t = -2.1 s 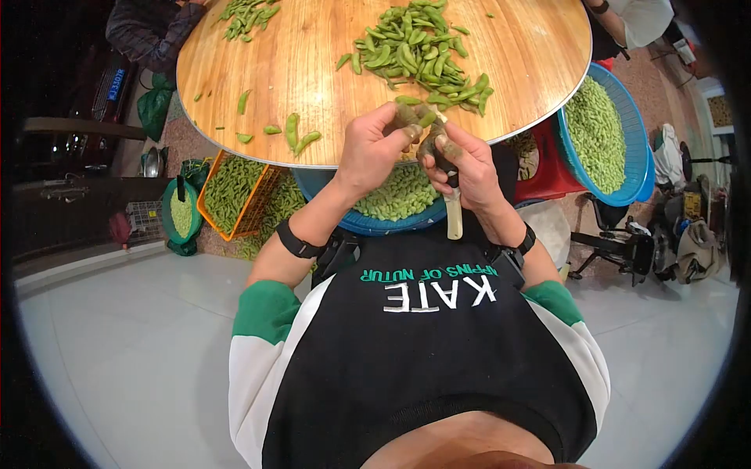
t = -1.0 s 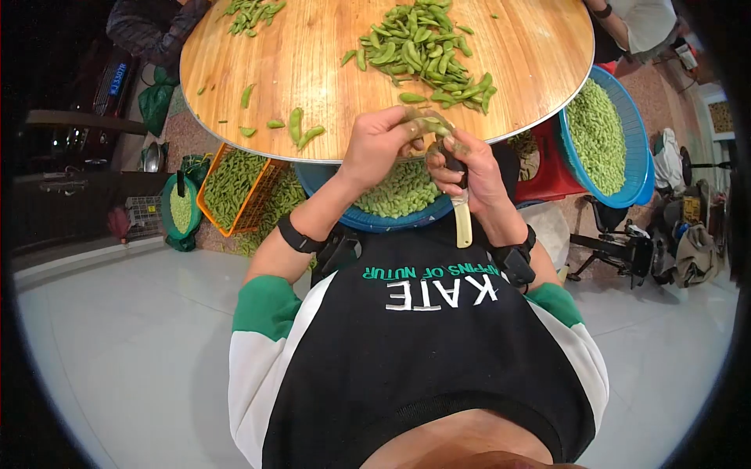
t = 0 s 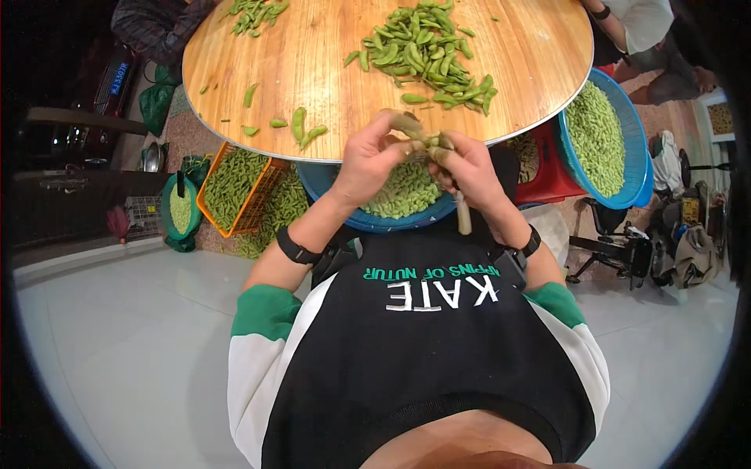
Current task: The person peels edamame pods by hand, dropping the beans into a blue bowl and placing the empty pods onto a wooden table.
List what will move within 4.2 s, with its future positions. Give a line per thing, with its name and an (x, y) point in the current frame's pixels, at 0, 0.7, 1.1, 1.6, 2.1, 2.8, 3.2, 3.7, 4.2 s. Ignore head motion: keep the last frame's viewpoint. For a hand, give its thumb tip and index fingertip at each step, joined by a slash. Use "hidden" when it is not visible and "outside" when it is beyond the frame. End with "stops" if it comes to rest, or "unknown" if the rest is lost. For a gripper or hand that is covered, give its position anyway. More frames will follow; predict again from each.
small knife with cream handle: (461, 205) (463, 212) (459, 206) (464, 206) (474, 199) (488, 189) (467, 200) (465, 198) (457, 200)
green edamame pod: (429, 142) (425, 140) (424, 143) (424, 149) (420, 156) (291, 145) stops
green edamame pod: (414, 98) (414, 98) (414, 98) (414, 98) (414, 98) (415, 98) (407, 101) (398, 109) (427, 123)
left hand: (412, 147)/(420, 135) (419, 144)/(422, 146) (414, 142)/(419, 144) (414, 152)/(422, 151) (404, 159)/(408, 157) (406, 99)/(403, 94) (411, 107)/(404, 95) (394, 115)/(387, 100) (420, 130)/(422, 129)
right hand: (437, 154)/(425, 150) (445, 151)/(419, 138) (436, 156)/(417, 147) (439, 160)/(418, 144) (432, 169)/(430, 154) (424, 181)/(418, 165) (435, 157)/(425, 143) (450, 145)/(436, 135) (449, 139)/(429, 120)

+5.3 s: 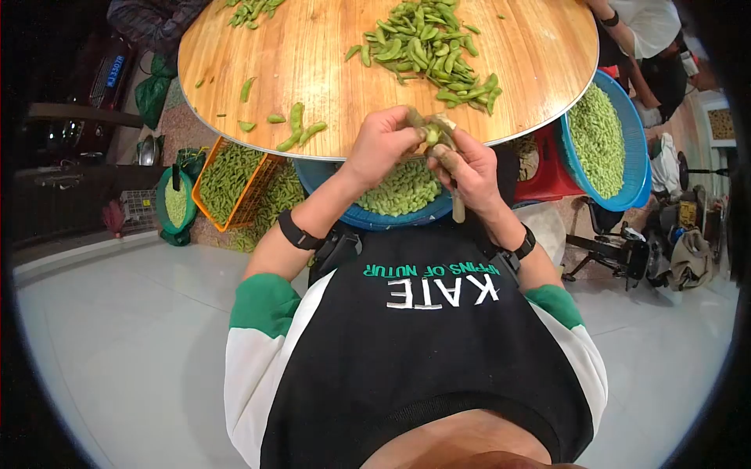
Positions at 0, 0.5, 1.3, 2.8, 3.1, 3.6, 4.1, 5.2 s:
small knife with cream handle: (456, 199) (464, 197) (476, 192) (459, 196) (460, 186) (469, 193) (477, 199) (469, 193)
green edamame pod: (431, 135) (337, 117) (316, 113) stops
green edamame pod: hidden hidden (456, 103) (438, 134) (437, 133) hidden hidden (362, 109)
left hand: (425, 134)/(425, 134) (330, 115)/(331, 109) (445, 107)/(448, 102) (430, 132)/(428, 141) (423, 134)/(425, 138) (431, 86)/(433, 78) (446, 68)/(448, 63) (454, 116)/(456, 106)
right hand: (441, 150)/(429, 130) (425, 183)/(421, 165) (482, 128)/(465, 113) (440, 148)/(436, 125) (449, 144)/(446, 126) (436, 189)/(430, 172) (475, 144)/(458, 128) (476, 124)/(460, 118)

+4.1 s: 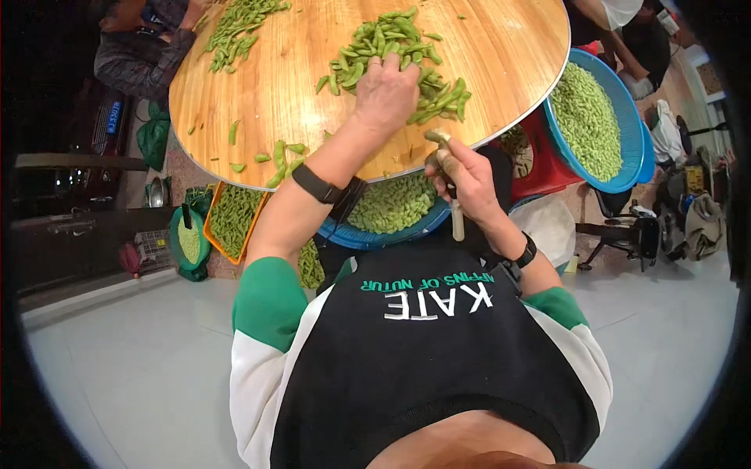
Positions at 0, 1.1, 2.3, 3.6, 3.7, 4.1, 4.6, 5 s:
small knife with cream handle: (455, 209) (443, 205) (449, 232) hidden hidden hidden (468, 231) (450, 233)
green edamame pod: hidden (424, 121) (417, 152) (399, 203) (396, 204) (347, 157) (339, 148) (339, 148)
green edamame pod: hidden hidden hidden (419, 163) (419, 163) (419, 163) (417, 148) (423, 158)
left hand: (408, 84)/(409, 78) (416, 132)/(418, 121) (401, 162)/(403, 159) (386, 212)/(391, 202) (379, 210)/(387, 199) (352, 177)/(347, 170) (414, 167)/(411, 155) (417, 161)/(414, 154)
right hand: (444, 155)/(427, 141) (438, 136)/(423, 133) (437, 158)/(409, 143) (412, 216)/(408, 202) (421, 207)/(420, 193) (411, 215)/(411, 202) (450, 194)/(439, 177) (442, 167)/(421, 152)

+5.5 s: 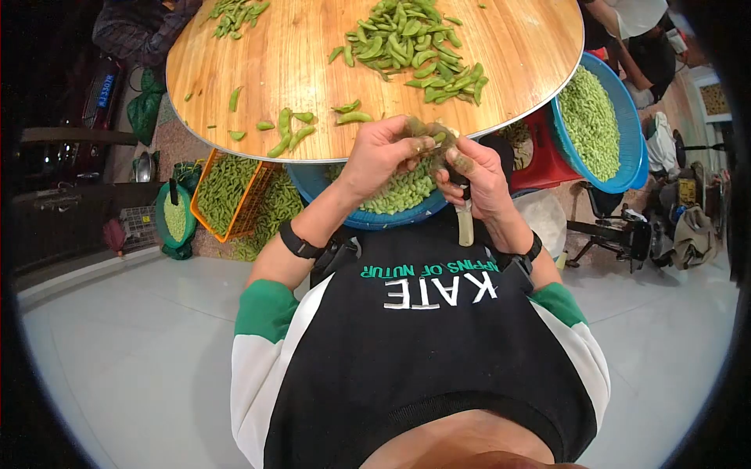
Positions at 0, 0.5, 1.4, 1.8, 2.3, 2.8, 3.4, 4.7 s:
small knife with cream handle: (464, 211) (472, 220) hidden hidden hidden hidden hidden (454, 187)
green edamame pod: (437, 138) (435, 142) (427, 148) (424, 154) (372, 132) (337, 124) hidden hidden
left hand: (426, 140)/(431, 141) (423, 152)/(419, 144) (408, 156)/(419, 152) (413, 161)/(420, 169) (365, 147)/(373, 133) (409, 181)/(403, 128) (397, 108)/(382, 78) (391, 92)/(390, 90)
right hand: (452, 150)/(431, 135) (458, 147)/(429, 130) (431, 158)/(439, 138) (438, 156)/(443, 143) (445, 167)/(449, 160) (440, 200)/(445, 190) (436, 191)/(443, 182) (446, 119)/(426, 107)

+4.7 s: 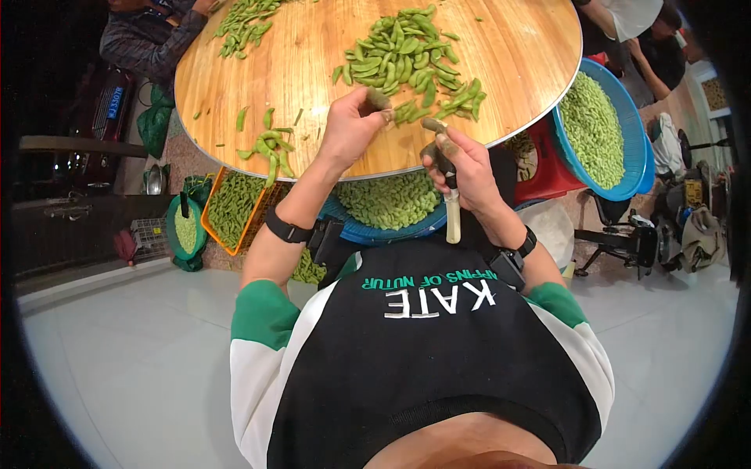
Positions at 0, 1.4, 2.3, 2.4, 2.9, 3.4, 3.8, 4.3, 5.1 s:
small knife with cream handle: (452, 204) (450, 219) (452, 230) (450, 230) (462, 225) hidden hidden hidden hidden
green edamame pod: (386, 115) (417, 146) (415, 149) (416, 147) (408, 160) (419, 167) (418, 173) (411, 175) (409, 175)
left hand: (390, 112)/(389, 110) (403, 147)/(413, 139) (407, 162)/(401, 155) (412, 159)/(408, 154) (400, 150)/(408, 162) (413, 171)/(416, 181) (413, 181)/(410, 179) (403, 182)/(398, 180) (400, 188)/(397, 183)
right hand: (442, 138)/(423, 126) (437, 152)/(417, 151) (440, 157)/(415, 141) (438, 157)/(415, 141) (438, 161)/(416, 152) (430, 163)/(434, 150) (431, 172)/(440, 162) (427, 185)/(429, 171) (422, 186)/(425, 174)

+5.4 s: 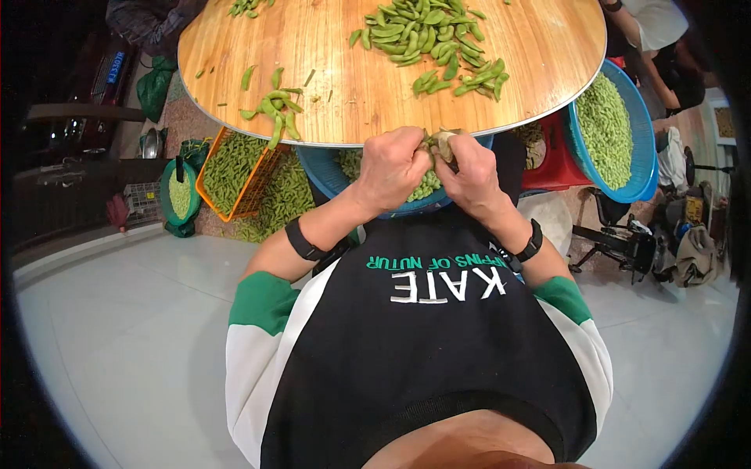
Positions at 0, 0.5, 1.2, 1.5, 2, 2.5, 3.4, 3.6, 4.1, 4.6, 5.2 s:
small knife with cream handle: hidden hidden hidden (469, 188) (467, 181) (478, 204) (473, 198) (471, 200) (471, 200) (469, 204) (469, 149)
green edamame pod: (428, 142) (431, 145) (422, 142) (428, 137) (415, 133) (324, 106) stops
green edamame pod: hidden hidden hidden hidden hidden (430, 83) (451, 109) (449, 112) (447, 120) (444, 116) (447, 125)
left hand: (421, 148)/(417, 147) (422, 149)/(425, 149) (412, 140)/(413, 136) (421, 137)/(424, 122) (403, 137)/(410, 121) (423, 91)/(423, 86) (440, 118)/(447, 111) (439, 123)/(444, 117) (433, 121)/(445, 114) (430, 127)/(427, 125) (433, 136)/(435, 135)
right hand: (437, 158)/(445, 147) (442, 156)/(448, 141) (429, 150)/(439, 140) (437, 147)/(437, 134) (433, 149)/(440, 141) (446, 160)/(435, 152) (474, 120)/(444, 103) (470, 121)/(441, 106) (463, 129)/(439, 116) (459, 124)/(438, 106) (452, 133)/(461, 107)

